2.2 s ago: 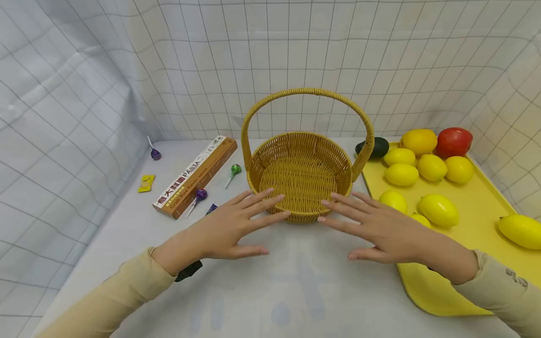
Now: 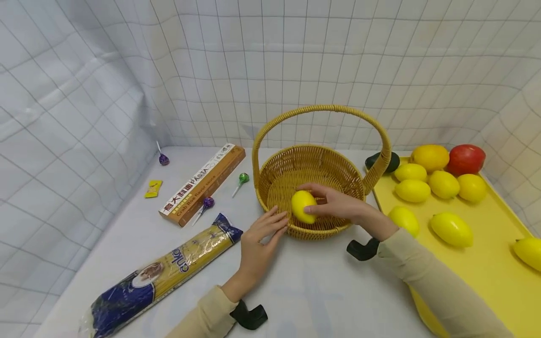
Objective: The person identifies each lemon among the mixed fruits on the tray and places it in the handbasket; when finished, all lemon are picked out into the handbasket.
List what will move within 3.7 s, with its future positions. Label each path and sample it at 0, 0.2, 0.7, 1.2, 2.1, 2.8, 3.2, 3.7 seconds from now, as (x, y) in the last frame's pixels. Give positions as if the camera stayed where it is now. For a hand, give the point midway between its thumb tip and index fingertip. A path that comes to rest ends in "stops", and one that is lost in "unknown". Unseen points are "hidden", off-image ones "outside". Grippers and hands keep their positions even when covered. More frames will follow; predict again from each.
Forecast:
yellow lemon: (303, 207) (297, 211) (278, 186) stops
yellow lemon: (403, 223) (403, 223) (403, 223) (403, 223) (360, 212) (289, 209) (278, 185) (278, 185)
right hand: (291, 200) (283, 207) (294, 192) (403, 204) (348, 208) (275, 207) (312, 190) (442, 215)

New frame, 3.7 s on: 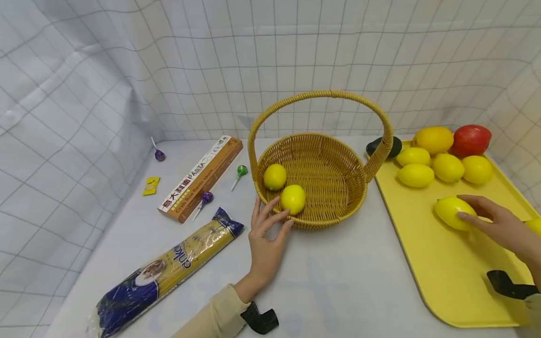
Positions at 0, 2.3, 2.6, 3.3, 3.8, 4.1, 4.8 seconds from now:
yellow lemon: (455, 213) (274, 188) stops
yellow lemon: (534, 226) hidden hidden (317, 209) (302, 204) (305, 176) (305, 176)

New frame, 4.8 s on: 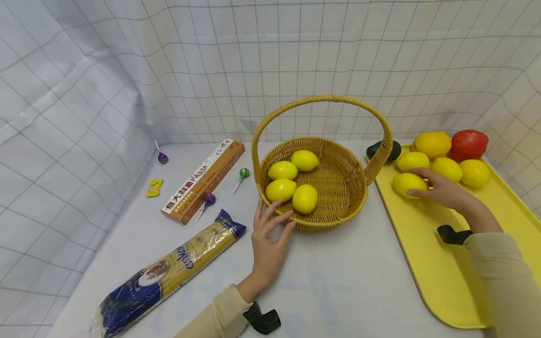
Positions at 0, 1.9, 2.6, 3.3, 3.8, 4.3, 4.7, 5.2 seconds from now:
yellow lemon: (409, 185) (305, 196) stops
yellow lemon: (413, 161) (419, 172) (402, 195) (318, 209) (341, 191) stops
yellow lemon: (446, 170) (446, 170) (446, 170) (446, 170) (446, 170) (446, 170) (425, 181) (332, 199)
right hand: (399, 181) (406, 157) (385, 189) (303, 208) (337, 198) (440, 154) (409, 177) (319, 196)

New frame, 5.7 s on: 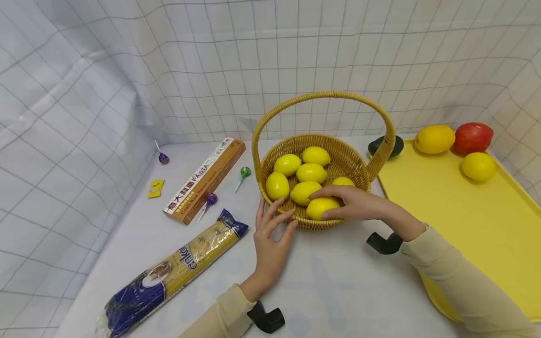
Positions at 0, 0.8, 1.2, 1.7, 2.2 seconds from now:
yellow lemon: (478, 166) (478, 166) (467, 168) (385, 199) (301, 202)

